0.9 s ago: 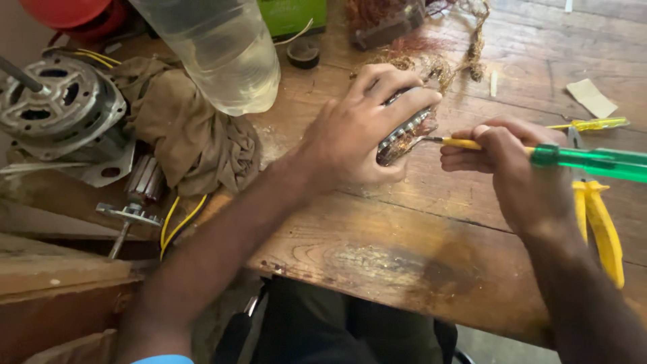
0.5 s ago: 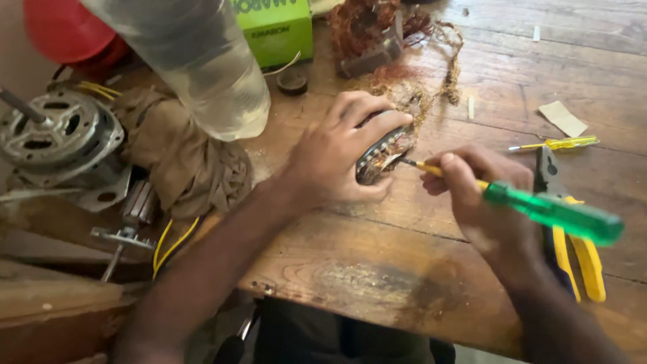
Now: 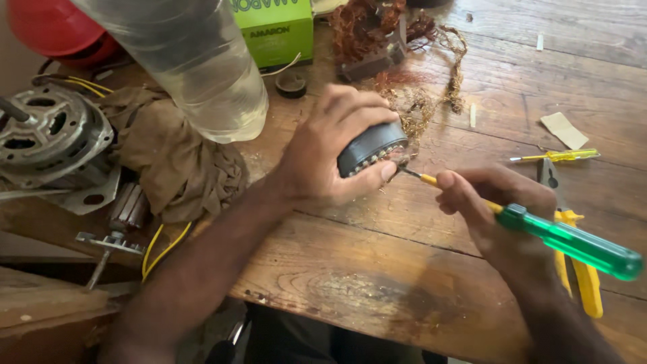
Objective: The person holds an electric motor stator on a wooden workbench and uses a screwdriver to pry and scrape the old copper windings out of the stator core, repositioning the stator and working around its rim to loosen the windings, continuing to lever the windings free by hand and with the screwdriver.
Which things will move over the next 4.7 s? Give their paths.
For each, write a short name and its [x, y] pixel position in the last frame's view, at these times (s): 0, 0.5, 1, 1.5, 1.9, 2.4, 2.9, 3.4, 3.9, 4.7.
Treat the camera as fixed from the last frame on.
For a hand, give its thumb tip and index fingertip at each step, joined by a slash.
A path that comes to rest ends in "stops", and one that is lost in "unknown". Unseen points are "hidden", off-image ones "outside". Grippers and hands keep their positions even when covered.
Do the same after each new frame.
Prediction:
grey motor stator with copper windings: [372, 150] [380, 140] [382, 141] [381, 142] [381, 142] [381, 142] [381, 141] [378, 140] [370, 141] [369, 141]
green-handled screwdriver: [516, 217] [528, 212] [503, 212] [487, 225] [512, 233] [503, 232] [514, 225] [520, 242] [533, 235] [501, 240]
left hand: [386, 173]/[389, 111] [385, 154]/[380, 107] [396, 151]/[391, 114] [395, 150]/[388, 114] [393, 153]/[386, 115] [391, 153]/[386, 117] [391, 153]/[387, 115] [389, 150]/[386, 115] [370, 152]/[358, 102] [362, 155]/[362, 93]
right hand: [446, 179]/[447, 180] [449, 190]/[452, 177] [431, 192]/[445, 183] [427, 194]/[442, 187] [428, 188]/[440, 183] [423, 189]/[434, 183] [429, 185]/[440, 181] [427, 188]/[437, 182] [451, 186]/[470, 180] [426, 190]/[436, 188]

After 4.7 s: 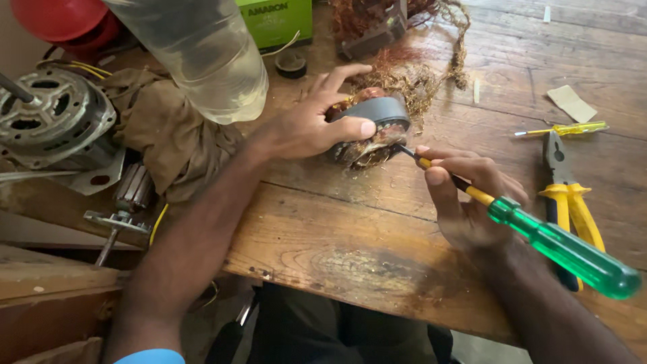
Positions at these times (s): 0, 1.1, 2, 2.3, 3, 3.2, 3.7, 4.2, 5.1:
grey motor stator with copper windings: [373, 121] [382, 120] [376, 124] [383, 142] [383, 133] stops
green-handled screwdriver: [506, 212] [490, 198] [577, 162] [509, 127] [490, 147] stops
left hand: [366, 135]/[366, 73] [383, 132]/[374, 64] [373, 140]/[370, 62] [376, 176]/[391, 132] [381, 157]/[378, 68] [379, 145]/[372, 64] [379, 139]/[372, 71] [383, 143]/[378, 83] [389, 148]/[381, 99]
right hand: [431, 167]/[441, 165] [434, 145]/[424, 147] [554, 116]/[535, 144] [490, 126]/[517, 102] [398, 206]/[399, 159] [389, 203]/[394, 156] [400, 202]/[397, 157] [403, 201]/[407, 162] [401, 179]/[395, 166]

